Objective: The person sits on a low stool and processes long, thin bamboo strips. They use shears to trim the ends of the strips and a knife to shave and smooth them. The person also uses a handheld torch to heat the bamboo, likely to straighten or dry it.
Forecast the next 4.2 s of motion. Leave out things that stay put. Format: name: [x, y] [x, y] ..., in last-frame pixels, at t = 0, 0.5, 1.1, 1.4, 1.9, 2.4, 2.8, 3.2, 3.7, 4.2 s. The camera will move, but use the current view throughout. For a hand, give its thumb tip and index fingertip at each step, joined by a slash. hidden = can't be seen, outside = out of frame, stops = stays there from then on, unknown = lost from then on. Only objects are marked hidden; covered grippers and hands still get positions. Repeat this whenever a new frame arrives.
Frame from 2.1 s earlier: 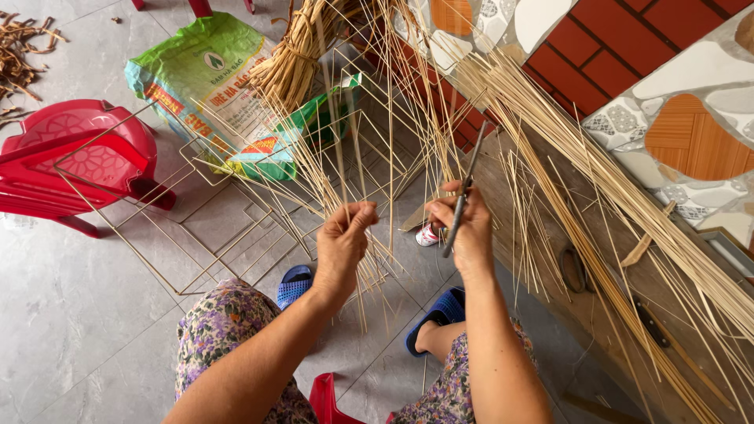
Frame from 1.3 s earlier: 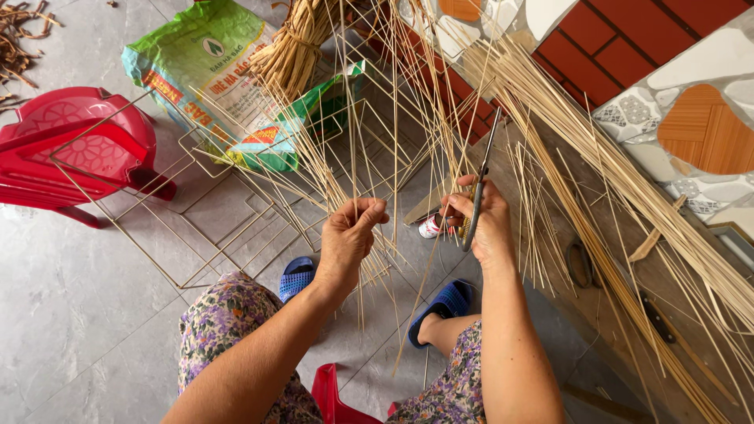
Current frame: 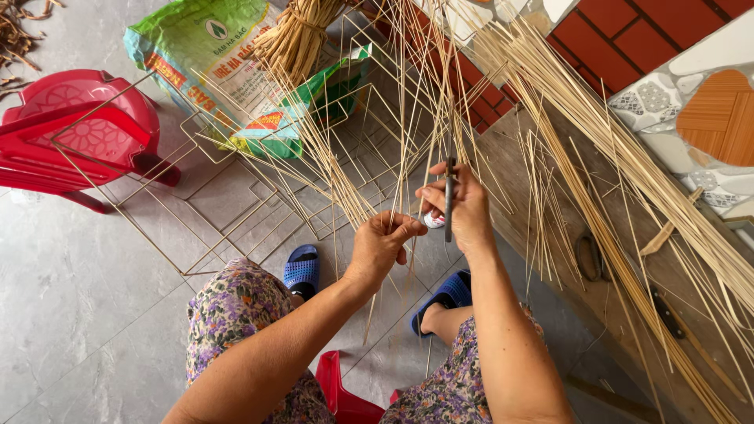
large metal shears with brass-colored handles: [450, 177] [450, 174] [447, 174] [450, 172] [488, 71] [472, 72] [487, 85] [673, 126] [682, 186] [432, 146]
small bunch of thin bamboo strips: [397, 192] [398, 192] [393, 195] [379, 180] [324, 142] [324, 141] [333, 145] [344, 150] [381, 167] [377, 170]
long thin bamboo strip: hidden hidden hidden [429, 149] [483, 112] [500, 63] [504, 67] [663, 141] [657, 224] hidden
left hand: [417, 222]/[416, 229] [416, 220]/[415, 226] [414, 220]/[411, 226] [401, 206]/[400, 211] [358, 162]/[361, 166] [355, 163]/[360, 169] [363, 166]/[367, 173] [370, 172]/[375, 177] [403, 193]/[407, 194] [396, 195]/[400, 203]
right hand: [427, 190]/[433, 173] [426, 189]/[433, 171] [422, 195]/[430, 176] [429, 187]/[435, 169] [478, 93]/[484, 75] [475, 88]/[478, 71] [480, 102]/[493, 77] [657, 152]/[680, 127] [662, 194]/[676, 183] [401, 172]/[415, 152]

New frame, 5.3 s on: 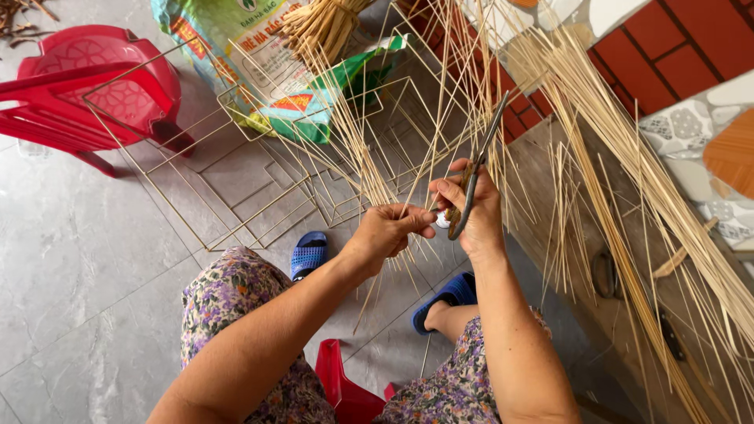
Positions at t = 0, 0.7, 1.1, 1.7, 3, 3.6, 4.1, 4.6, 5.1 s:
large metal shears with brass-colored handles: [474, 171] [535, 305] [531, 336] [521, 356] [423, 248] [409, 163] [429, 183] [462, 201] [497, 196]
small bunch of thin bamboo strips: [413, 188] [319, 270] [314, 304] [307, 287] [361, 214] [331, 190] [391, 220] [414, 234] [361, 224]
left hand: [427, 215]/[432, 222] [338, 323]/[345, 327] [328, 360]/[322, 372] [324, 336]/[325, 343] [375, 241]/[385, 238] [335, 210]/[352, 211] [387, 236]/[397, 243] [403, 240]/[416, 252] [382, 229]/[393, 239]
right hand: [444, 183]/[455, 167] [543, 342]/[507, 281] [528, 374]/[507, 332] [493, 370]/[528, 347] [394, 271]/[404, 249] [394, 173]/[410, 160] [401, 194]/[414, 176] [432, 209]/[442, 189] [463, 198]/[476, 185]

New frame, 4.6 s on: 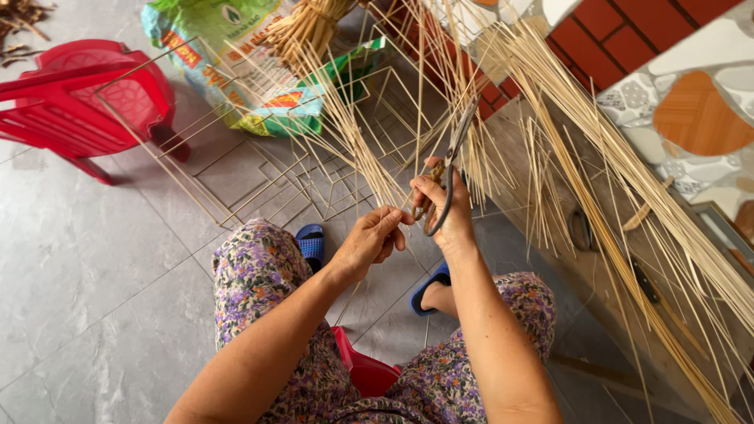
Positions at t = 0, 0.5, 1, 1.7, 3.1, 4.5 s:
large metal shears with brass-colored handles: [448, 171] [480, 164] [497, 152] [469, 187] [451, 206] [533, 222]
small bunch of thin bamboo strips: [406, 206] [356, 203] [356, 207] [353, 201] [397, 195] [347, 121]
long thin bamboo strip: hidden [433, 187] [450, 188] [439, 217] [422, 217] [507, 209]
left hand: [397, 213]/[410, 223] [376, 207]/[388, 216] [386, 210]/[391, 212] [362, 190]/[384, 194] [407, 194]/[426, 198] [355, 124]/[351, 129]
right hand: [421, 180]/[429, 163] [449, 169]/[460, 157] [468, 165]/[474, 151] [444, 203]/[448, 186] [423, 224]/[432, 205] [501, 241]/[510, 220]

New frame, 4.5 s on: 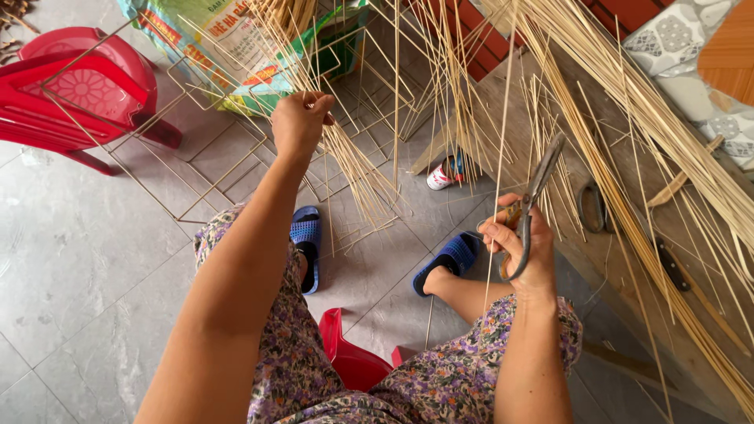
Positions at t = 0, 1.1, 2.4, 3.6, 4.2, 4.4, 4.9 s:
large metal shears with brass-colored handles: [528, 203] [650, 219] [692, 249] [718, 286] [709, 288] stops
black-handled knife: [670, 265] [670, 265] hidden hidden [691, 217] [737, 203] [466, 358]
long thin bamboo strip: [498, 188] [599, 193] [449, 326] [422, 237] [415, 238] [407, 241] [421, 301]
left hand: [327, 98]/[324, 103] [544, 94]/[533, 111] outside [421, 249]/[433, 229] [414, 256]/[427, 233] [411, 258]/[421, 238] [414, 321]/[425, 292]
right hand: [491, 225]/[502, 200] [587, 220]/[602, 204] [636, 244]/[660, 229] [652, 239]/[668, 233] [683, 224]/[706, 214] [732, 208]/[727, 209] [479, 375]/[457, 309]

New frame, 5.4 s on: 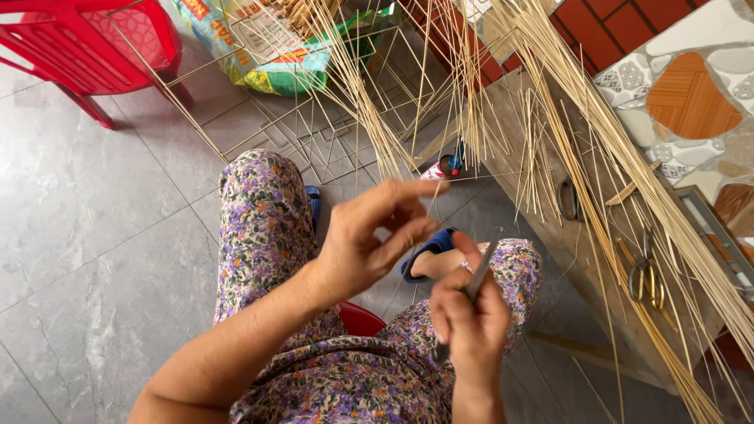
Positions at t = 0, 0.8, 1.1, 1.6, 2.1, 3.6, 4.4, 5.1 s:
black-handled knife: [467, 297] [498, 263] [521, 274] [494, 322] [471, 323] [464, 320] [465, 312] [457, 300]
long thin bamboo strip: [436, 194] [497, 222] [515, 246] [458, 271] [465, 263] [465, 256] stops
left hand: [433, 225]/[441, 185] [410, 285]/[449, 275] [450, 417]/[500, 422] [442, 295]/[469, 259] [449, 288]/[467, 251] [430, 272]/[466, 238] [448, 269]/[469, 242] [448, 257]/[461, 236]
right hand: [448, 287]/[459, 240] [490, 248]/[479, 246] [512, 272]/[494, 272] [520, 312]/[484, 268] [489, 312]/[478, 255] [482, 304]/[473, 253] [481, 296]/[473, 249] [474, 276]/[470, 239]

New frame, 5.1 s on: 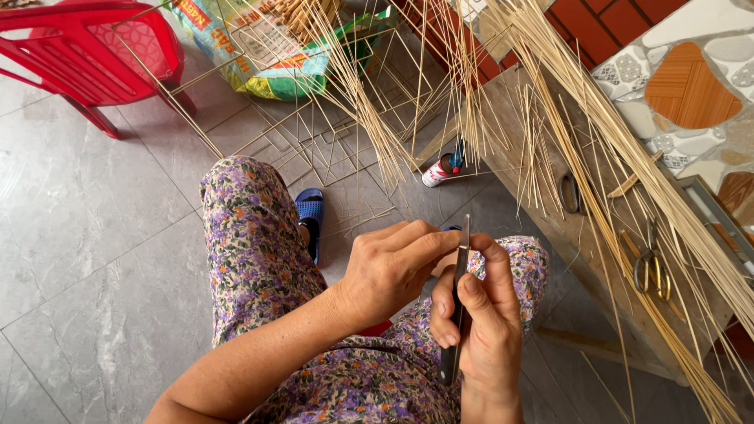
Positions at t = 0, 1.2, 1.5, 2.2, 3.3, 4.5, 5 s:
black-handled knife: [457, 297] [429, 294] [434, 285] [410, 304] [443, 280] [491, 256] [468, 280]
long thin bamboo strip: [462, 247] [472, 189] [424, 199] [178, 89] [421, 277] [492, 231] [434, 237]
left hand: [448, 254]/[460, 232] [479, 190]/[462, 184] [426, 91]/[423, 91] [170, 102]/[171, 111] [331, 194]/[330, 199] [432, 292]/[447, 253] [399, 271]/[410, 275]
right hand: [473, 272]/[470, 236] [425, 252]/[415, 223] [430, 251]/[411, 233] [404, 292]/[382, 247] [430, 277]/[427, 258] [495, 233]/[483, 232] [494, 255]/[444, 237]

